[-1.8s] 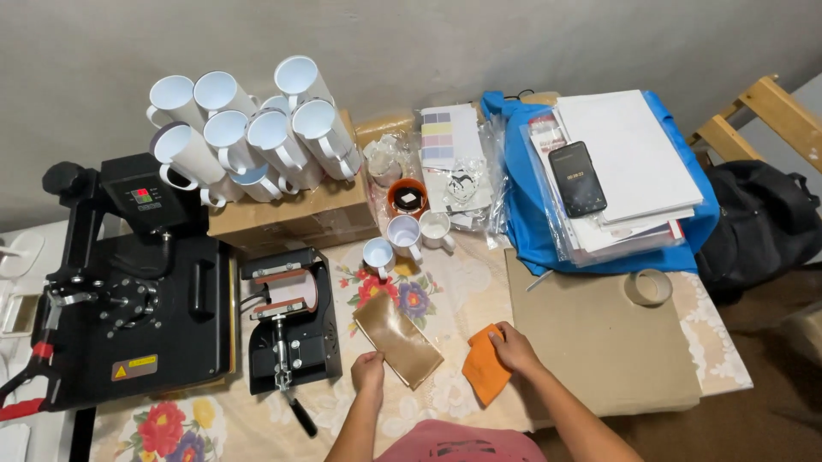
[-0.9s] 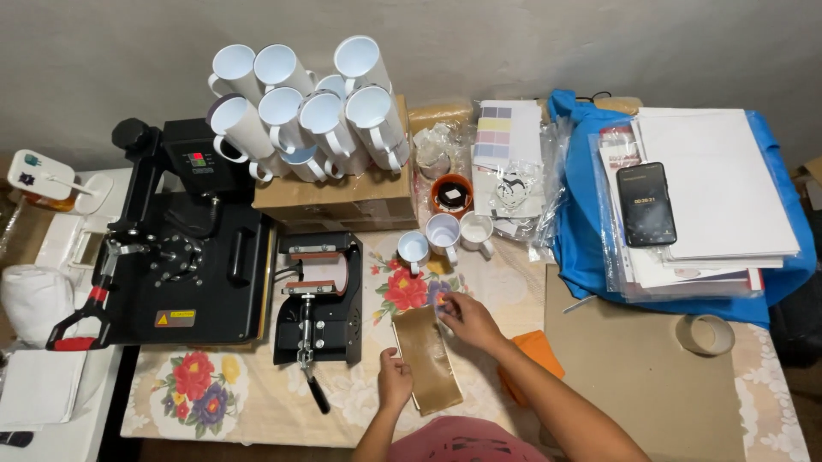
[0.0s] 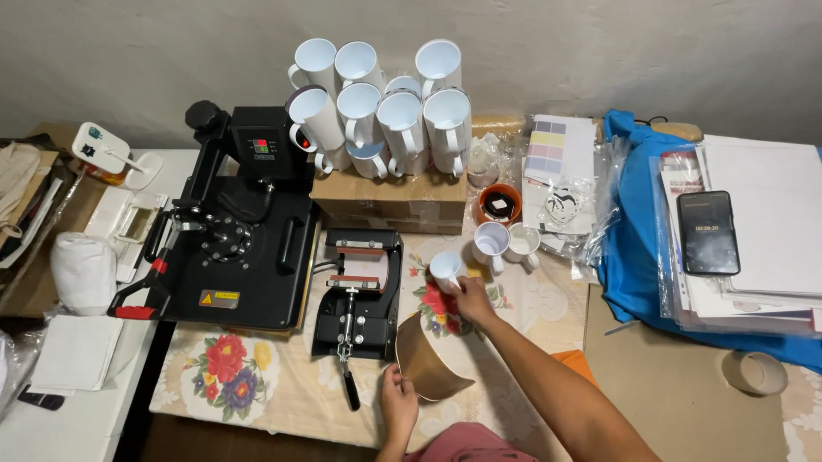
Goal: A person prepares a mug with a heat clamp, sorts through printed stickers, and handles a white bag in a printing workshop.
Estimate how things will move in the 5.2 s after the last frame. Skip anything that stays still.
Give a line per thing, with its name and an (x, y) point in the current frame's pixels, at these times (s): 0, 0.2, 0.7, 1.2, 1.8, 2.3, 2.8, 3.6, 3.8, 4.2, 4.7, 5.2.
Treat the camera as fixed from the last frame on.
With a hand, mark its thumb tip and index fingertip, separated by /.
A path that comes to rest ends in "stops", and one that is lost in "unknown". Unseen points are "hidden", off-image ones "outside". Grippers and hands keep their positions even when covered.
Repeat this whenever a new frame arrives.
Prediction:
brown heat-resistant wrap sheet: (426, 363) (421, 353) (469, 381) (495, 371) (527, 393) (426, 451) outside (402, 411) (409, 399) (400, 386) (321, 366) (331, 336)
small white mug with pale blue interior: (447, 271) (439, 316) (471, 352) (515, 352) (521, 363) (430, 424) outside (414, 387) (418, 373) (407, 362) (334, 343) (345, 317)
left hand: (405, 382)/(400, 365) (400, 370)/(397, 352) (434, 335)/(448, 324) (484, 386)/(476, 325) (521, 400)/(501, 337) (419, 419)/(432, 385) outside/(385, 430) (435, 411)/(439, 383) (443, 401)/(448, 379) (441, 391)/(440, 371) (365, 375)/(366, 366) (274, 292)/(301, 231)
right hand: (451, 283)/(452, 282) (459, 328)/(457, 324) (498, 364)/(497, 359) (551, 363)/(540, 366) (561, 373)/(556, 376) (447, 438)/(455, 437) outside (436, 421)/(442, 409) (442, 409)/(446, 391) (436, 390)/(438, 379) (369, 372)/(374, 363) (357, 348)/(372, 337)

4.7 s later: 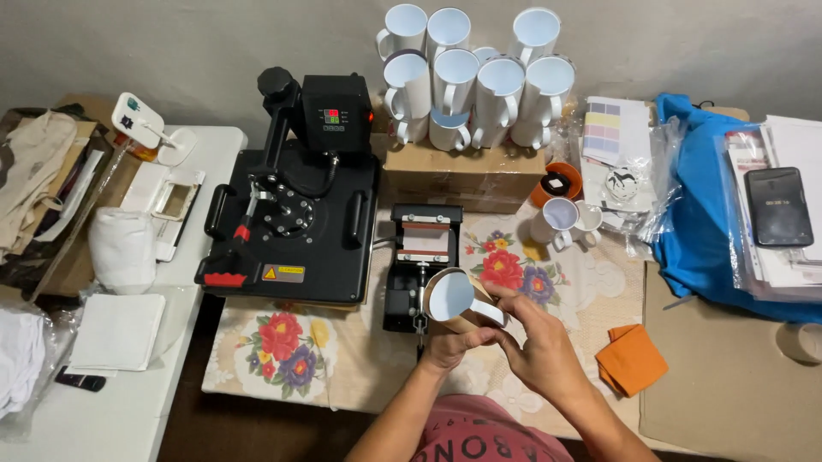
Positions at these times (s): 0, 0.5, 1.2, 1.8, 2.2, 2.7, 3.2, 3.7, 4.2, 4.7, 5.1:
brown heat-resistant wrap sheet: (452, 322) (436, 300) (465, 317) (460, 307) (471, 308) (495, 294) (494, 262) (479, 257) (473, 257) (466, 250) (464, 249)
small white mug with pale blue interior: (456, 302) (449, 284) (477, 303) (463, 299) (472, 300) (494, 282) (492, 253) (482, 253) (478, 254) (472, 247) (468, 246)
left hand: (495, 330)/(491, 323) (384, 253)/(391, 197) (380, 156)/(344, 130) (487, 325)/(468, 288) (499, 329)/(478, 291) (478, 338)/(451, 309) (430, 356)/(415, 349) (433, 352)/(426, 355) (428, 346)/(429, 352) stops
right hand: (491, 330)/(502, 319) (457, 312)/(474, 300) (485, 332)/(502, 323) (485, 330)/(499, 303) (487, 333)/(509, 309) (501, 306)/(521, 298) (497, 269)/(510, 255) (486, 267)/(492, 250) (482, 268)/(489, 248) (480, 263)/(480, 242) (479, 262)/(475, 242)

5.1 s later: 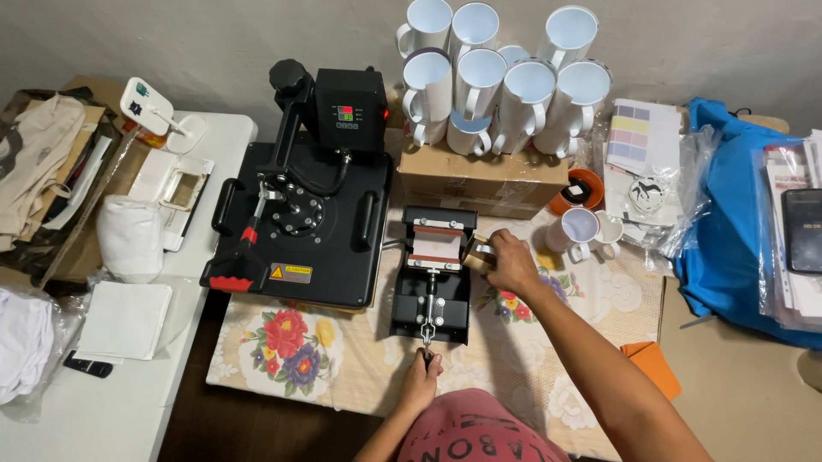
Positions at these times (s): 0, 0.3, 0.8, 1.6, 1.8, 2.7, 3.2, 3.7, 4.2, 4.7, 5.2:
orange cloth: (652, 370) (652, 370) (652, 370) (652, 370) (652, 370) (652, 370) (648, 380) (624, 345) (463, 312) (449, 313) (442, 314)
brown heat-resistant wrap sheet: (478, 259) (478, 261) (475, 261) (444, 249) (433, 248) (438, 244) hidden hidden hidden hidden hidden
small white mug with pale blue interior: (482, 254) (482, 255) (479, 254) (451, 249) (440, 246) stops
left hand: (437, 354)/(437, 361) (437, 355)/(437, 361) (437, 356)/(437, 361) (437, 356)/(436, 363) (437, 356)/(436, 363) (434, 377)/(425, 369) (449, 246)/(446, 256) (448, 246)/(443, 256) (451, 249)/(445, 255) (445, 249)/(440, 253) (442, 249)/(437, 256)
right hand: (493, 273)/(490, 252) (494, 273)/(489, 249) (482, 269)/(484, 249) (452, 260)/(452, 244) (438, 253)/(441, 245) (496, 258)/(499, 243) (657, 367)/(695, 372) (623, 339)/(633, 332) (451, 357)/(453, 307) (451, 318)/(449, 306) (449, 317)/(447, 310)

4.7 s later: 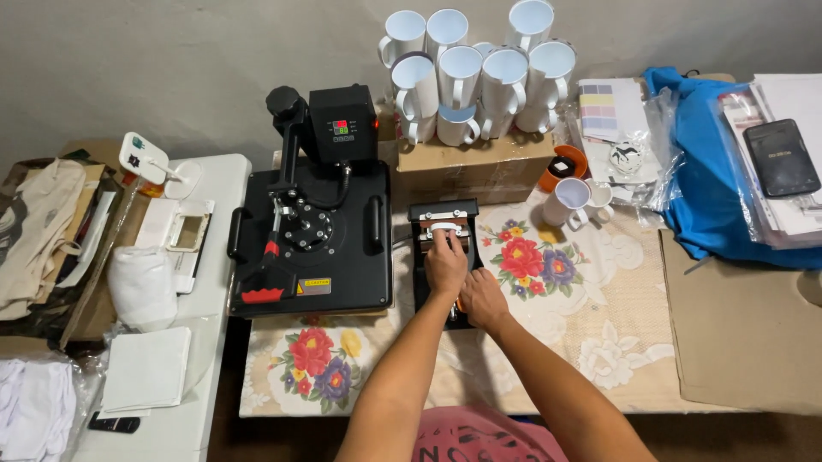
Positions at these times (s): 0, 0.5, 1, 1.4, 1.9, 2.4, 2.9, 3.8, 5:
stack of printed sheets in clear plastic bags: (618, 137) (618, 137) (618, 137) (618, 137) (618, 137) (618, 137) (618, 137) (629, 120) (658, 113)
left hand: (451, 232)/(448, 236) (449, 232)/(445, 240) (452, 234)/(448, 243) (453, 235)/(448, 242) (452, 235)/(447, 242) (456, 235)/(451, 241) (463, 238)/(443, 233) (617, 250)/(609, 231) (635, 145)/(608, 146)
right hand: (467, 302)/(463, 291) (466, 301)/(462, 294) (466, 298)/(466, 296) (466, 298)/(465, 296) (464, 298)/(464, 295) (466, 320)/(463, 282) (614, 244)/(643, 219) (652, 160)/(638, 135) (696, 146)/(682, 165)

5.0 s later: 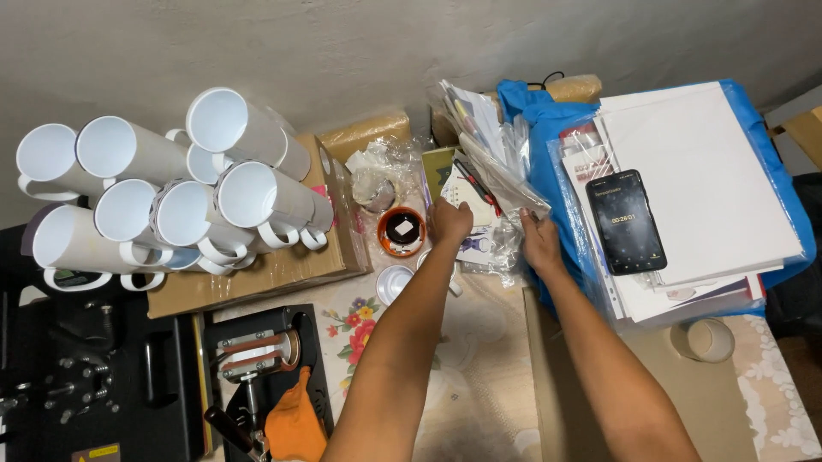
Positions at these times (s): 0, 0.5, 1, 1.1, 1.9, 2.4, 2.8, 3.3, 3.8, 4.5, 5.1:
stack of printed sheets in clear plastic bags: (493, 151) (486, 150) (485, 150) (485, 150) (490, 150) (494, 153) (496, 149) (500, 145) (501, 141) (474, 159) (479, 160)
bunch of printed sticker cutouts: (473, 225) (472, 223) (470, 224) (469, 223) (476, 223) (477, 220) (478, 215) (484, 216) (473, 210) (465, 345) (498, 381)
left hand: (464, 203)/(441, 201) (447, 192)/(431, 182) (446, 178)/(427, 161) (444, 175)/(423, 155) (467, 205)/(455, 200) (486, 186)/(491, 183) (462, 200)/(447, 188) (481, 205)/(464, 194) (462, 204)/(455, 193) (460, 336)/(446, 318) (481, 287)/(459, 264)
right hand: (521, 209)/(516, 225) (519, 215)/(513, 231) (518, 217)/(515, 242) (517, 216)/(514, 241) (523, 210)/(513, 229) (496, 223)/(511, 198) (507, 211)/(514, 195) (509, 208)/(516, 194) (511, 204)/(517, 191) (499, 234)/(490, 201) (503, 224)/(496, 203)

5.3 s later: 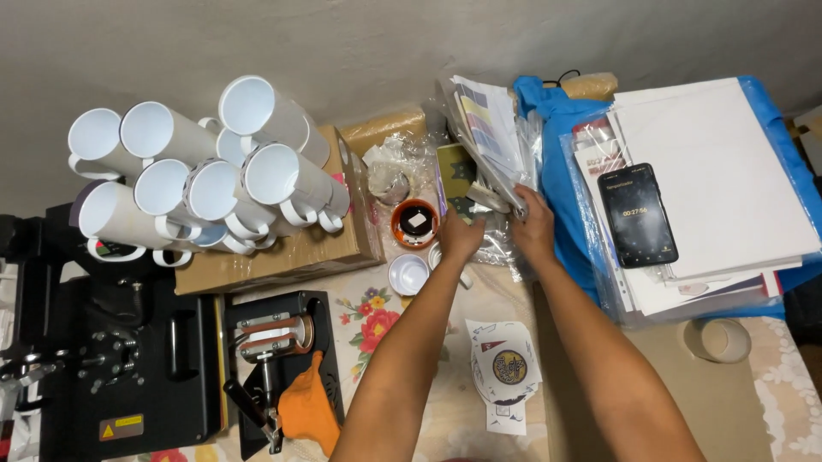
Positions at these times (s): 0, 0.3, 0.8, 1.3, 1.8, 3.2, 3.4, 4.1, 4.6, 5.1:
stack of printed sheets in clear plastic bags: (491, 141) (496, 140) (501, 140) (510, 142) (514, 139) (521, 143) (514, 140) (496, 141) (486, 143) (479, 158)
small cream spiral notepad: (488, 198) (490, 198) (491, 191) (509, 188) (504, 184) (490, 179) (487, 175) (467, 180) (503, 314) (501, 363)
olive green notebook: (457, 175) (458, 171) (460, 170) (488, 161) (476, 168) (458, 167) (458, 164) (460, 172) (460, 172) hidden
left hand: (484, 220)/(459, 211) (492, 212)/(459, 208) (475, 209)/(457, 207) (508, 200)/(497, 187) (512, 214)/(502, 197) (505, 195)/(470, 203) (512, 183)/(474, 198) (485, 196)/(468, 199) (498, 314)/(490, 313) (483, 278)/(466, 269)
right hand: (515, 214)/(513, 190) (518, 211)/(518, 189) (518, 203)/(524, 188) (520, 200)/(528, 193) (522, 194)/(527, 193) (519, 189)/(535, 195) (513, 189)/(526, 190) (508, 202)/(509, 194) (508, 214)/(505, 193) (500, 234)/(511, 200)

